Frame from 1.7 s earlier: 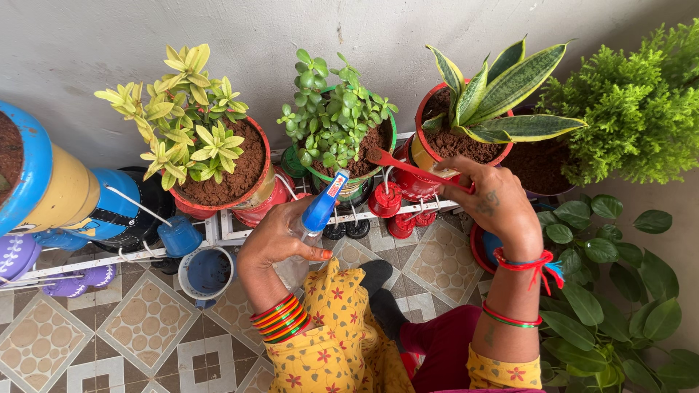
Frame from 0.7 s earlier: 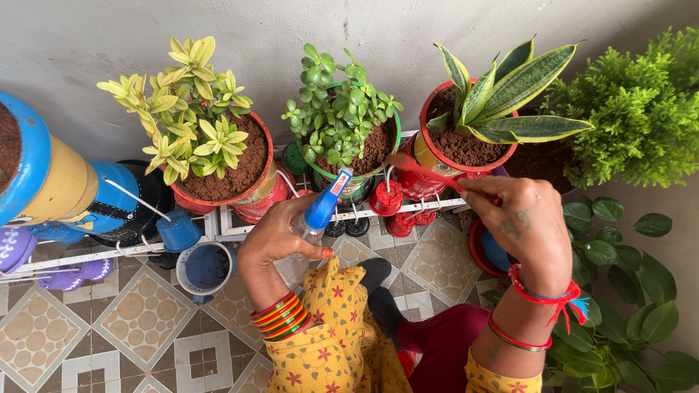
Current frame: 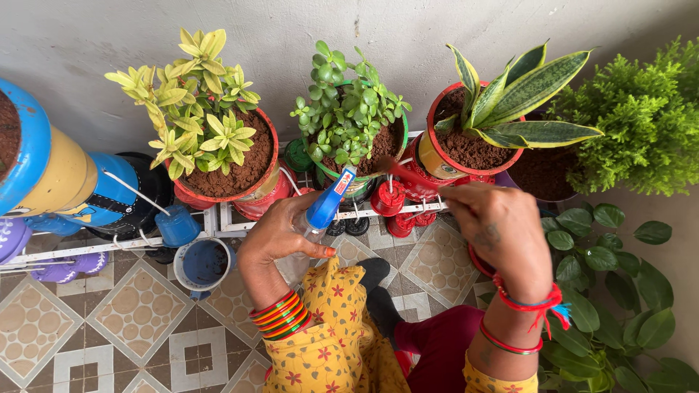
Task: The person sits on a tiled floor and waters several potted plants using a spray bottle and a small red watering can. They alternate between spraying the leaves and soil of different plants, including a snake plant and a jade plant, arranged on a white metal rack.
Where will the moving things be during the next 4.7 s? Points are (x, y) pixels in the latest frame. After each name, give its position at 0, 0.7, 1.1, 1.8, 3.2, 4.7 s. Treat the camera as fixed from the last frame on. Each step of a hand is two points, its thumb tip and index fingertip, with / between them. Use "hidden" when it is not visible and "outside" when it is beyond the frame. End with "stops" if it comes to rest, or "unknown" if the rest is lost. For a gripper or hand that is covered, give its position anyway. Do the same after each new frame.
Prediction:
small red plastic spoon: (423, 182) (410, 180) (432, 153) (405, 172) (405, 175) (403, 161)
right hand: (450, 204)/(444, 189) (441, 199)/(434, 184) (459, 181)/(457, 162) (435, 214)/(429, 193) (459, 198)/(432, 178) (447, 188)/(423, 170)

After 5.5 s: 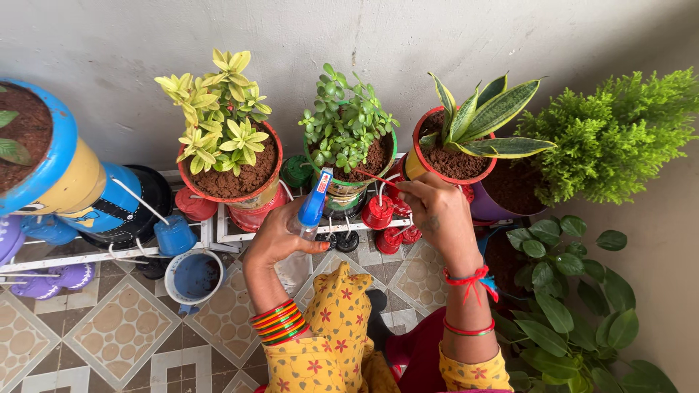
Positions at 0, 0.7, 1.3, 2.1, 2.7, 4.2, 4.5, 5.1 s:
clear spray bottle with blue nozzle: (303, 231) (303, 233) (304, 234) (315, 236) stops
small red plastic spoon: (384, 181) (372, 184) (395, 171) (391, 170) (390, 159) (391, 160) (416, 163) (413, 174)
left hand: (327, 251)/(321, 201) (331, 250)/(319, 198) (331, 254)/(323, 200) (340, 259)/(335, 200) (339, 257)/(334, 200) (338, 257)/(334, 200) stops
right hand: (406, 195)/(401, 185) (398, 197)/(393, 187) (432, 175)/(425, 170) (436, 167)/(416, 158) (422, 140)/(414, 142) (422, 155)/(410, 151) (451, 163)/(447, 161) (439, 178)/(442, 174)

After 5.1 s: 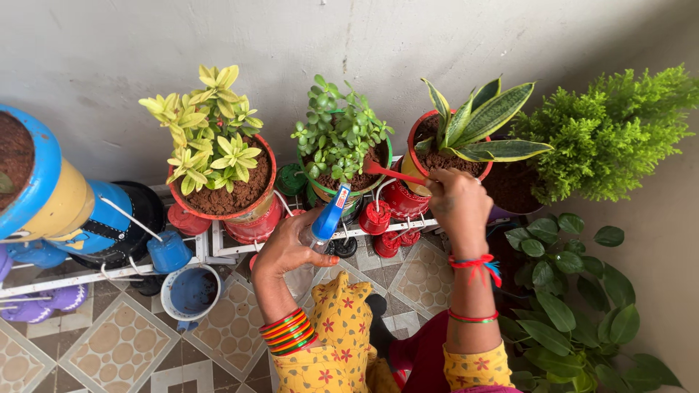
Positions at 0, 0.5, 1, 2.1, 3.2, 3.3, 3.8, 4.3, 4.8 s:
clear spray bottle with blue nozzle: (312, 242) (313, 241) (312, 239) (313, 239) (310, 229) (310, 229) (317, 233) (321, 234) (325, 236)
small red plastic spoon: (404, 177) (407, 174) (390, 186) (399, 177) (414, 171) (415, 170) (414, 171) (421, 172) (422, 169)
left hand: (336, 266)/(330, 212) (335, 264)/(329, 213) (335, 263)/(327, 210) (336, 264)/(328, 215) (339, 246)/(327, 202) (339, 245)/(326, 204) (344, 249)/(336, 205) (349, 252)/(335, 195) (352, 259)/(342, 199)
right hand: (430, 179)/(433, 175) (434, 179)/(434, 176) (419, 192)/(413, 185) (430, 179)/(428, 177) (451, 180)/(451, 176) (450, 179)/(451, 176) (451, 181)/(451, 177) (454, 184)/(455, 180) (450, 182)/(450, 177)

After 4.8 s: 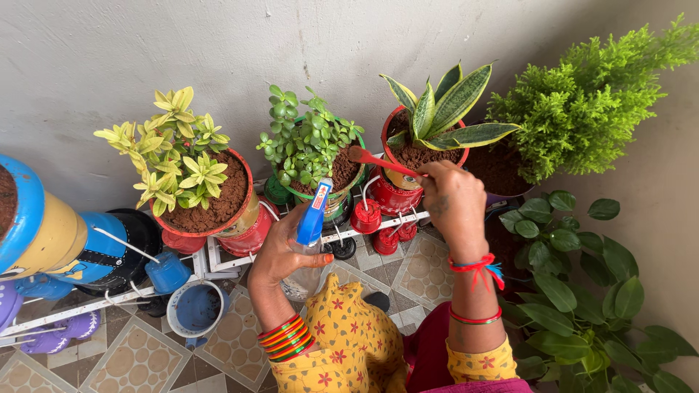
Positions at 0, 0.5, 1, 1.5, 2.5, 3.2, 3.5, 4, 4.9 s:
clear spray bottle with blue nozzle: (305, 245) (305, 244) (305, 245) (305, 245) (308, 245) (315, 240) (312, 238) (360, 217) (384, 215)
small red plastic spoon: (391, 166) (389, 172) (384, 165) (366, 166) (366, 165) (354, 182) (355, 177) (403, 173) (459, 185)
left hand: (334, 264)/(318, 205) (333, 263)/(318, 204) (334, 262)/(319, 204) (335, 262)/(321, 204) (339, 264)/(326, 208) (341, 262)/(330, 204) (338, 256)/(322, 202) (389, 222)/(360, 178) (412, 207)/(394, 180)
right hand: (420, 176)/(420, 171) (416, 180)/(415, 177) (414, 180)/(410, 178) (385, 192)/(383, 182) (377, 202)/(375, 182) (378, 229)/(371, 201) (379, 225)/(376, 203) (414, 207)/(410, 199) (469, 207)/(472, 199)

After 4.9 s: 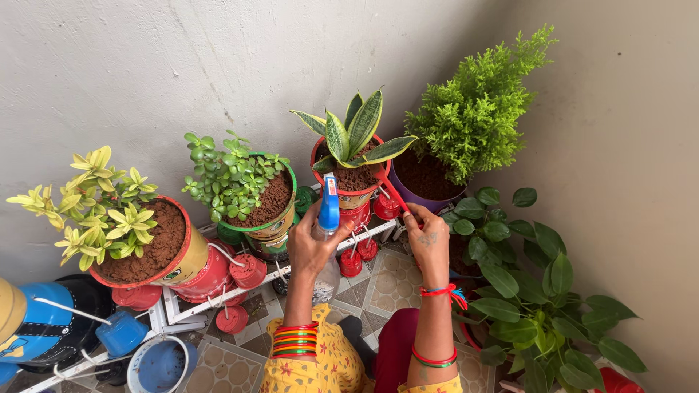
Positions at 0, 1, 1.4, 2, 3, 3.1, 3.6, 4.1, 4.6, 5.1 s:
clear spray bottle with blue nozzle: (327, 238) (322, 240) (321, 237) (319, 238) (376, 252) (379, 255) (368, 256) (465, 308) outside (486, 372)
small red plastic spoon: (395, 195) (386, 189) (367, 195) (378, 190) (464, 188) (479, 188) (499, 230) (564, 344) outside (576, 362)
left hand: (350, 225)/(332, 203) (346, 228)/(331, 208) (345, 226)/(328, 204) (343, 226)/(326, 203) (398, 259)/(395, 231) (401, 262)/(397, 233) (387, 256)/(384, 232) (492, 325)/(495, 275) outside/(555, 367) (529, 359)/(516, 346)
right hand: (408, 214)/(410, 206) (393, 213)/(395, 201) (387, 220)/(385, 208) (398, 214)/(400, 205) (468, 220)/(468, 211) (479, 228)/(480, 220) (495, 266)/(493, 258) (582, 392)/(578, 377) outside (591, 384)/(595, 380)

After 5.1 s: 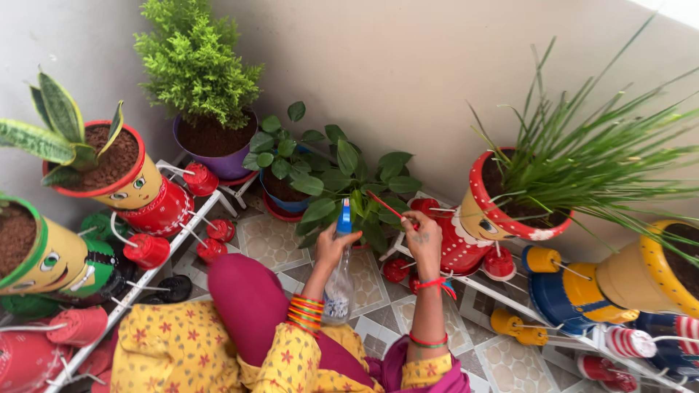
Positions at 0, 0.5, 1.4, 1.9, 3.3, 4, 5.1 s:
clear spray bottle with blue nozzle: (340, 262) (353, 259) (359, 254) (354, 255) (237, 211) (220, 237) (229, 219)
small red plastic spoon: (389, 209) (390, 200) (391, 203) (388, 209) (280, 205) (316, 195) (327, 187)
left hand: (360, 230)/(352, 227) (370, 231)/(361, 232) (375, 229)/(369, 228) (366, 226)/(363, 218) (257, 200)/(238, 177) (264, 226)/(260, 203) (267, 203)/(262, 179)
right hand: (403, 217)/(406, 212) (405, 214)/(407, 209) (406, 216)/(408, 212) (397, 219)/(398, 214) (294, 210)/(294, 206) (324, 194)/(325, 190) (330, 186)/(331, 184)

